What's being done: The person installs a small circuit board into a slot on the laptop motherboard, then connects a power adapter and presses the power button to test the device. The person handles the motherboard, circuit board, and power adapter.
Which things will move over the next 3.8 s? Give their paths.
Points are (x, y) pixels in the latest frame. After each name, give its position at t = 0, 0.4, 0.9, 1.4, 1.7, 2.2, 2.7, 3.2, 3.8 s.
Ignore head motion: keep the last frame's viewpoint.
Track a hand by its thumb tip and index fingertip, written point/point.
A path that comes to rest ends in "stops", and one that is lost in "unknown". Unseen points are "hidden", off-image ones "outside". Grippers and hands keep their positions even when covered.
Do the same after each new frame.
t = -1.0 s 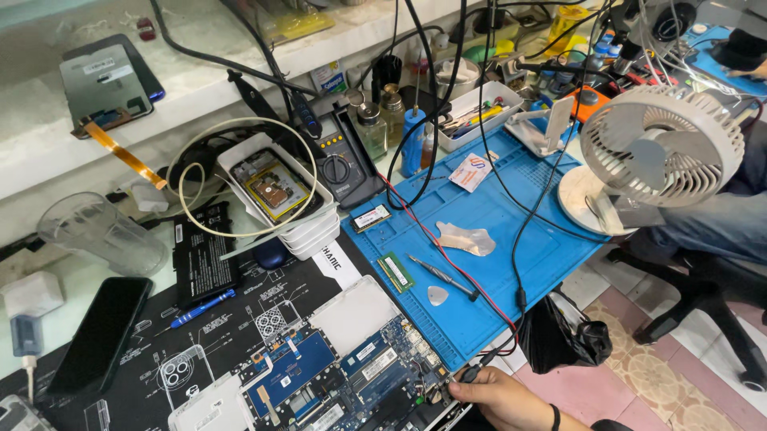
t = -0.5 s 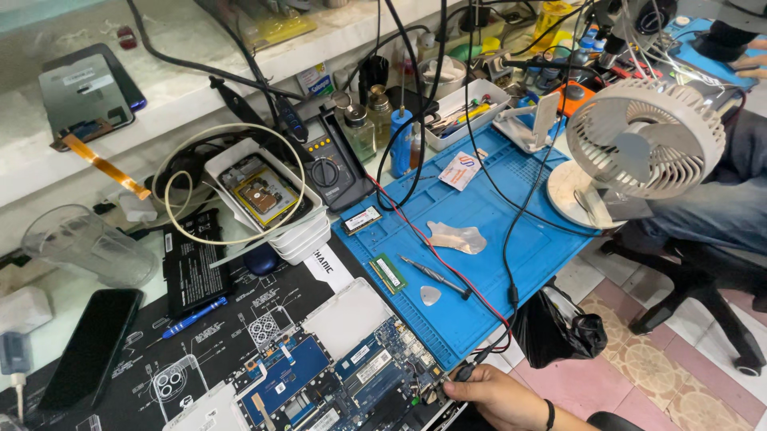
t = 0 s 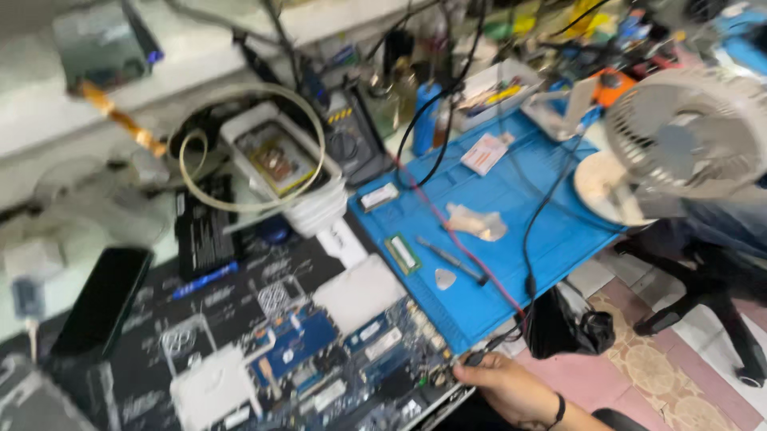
black power adapter cable with plug: (475, 358) (506, 356) (510, 357) (515, 351) (512, 353) (514, 353) (513, 353) (514, 352) (534, 351)
left hand: (234, 424)/(252, 408) outside outside outside outside outside outside outside outside
right hand: (459, 368)/(447, 368) (496, 366)/(485, 370) (501, 368)/(487, 372) (521, 358)/(506, 361) (519, 362)/(501, 359) (518, 362)/(501, 358) (521, 365)/(501, 356) (521, 365)/(500, 357) (549, 362)/(539, 345)

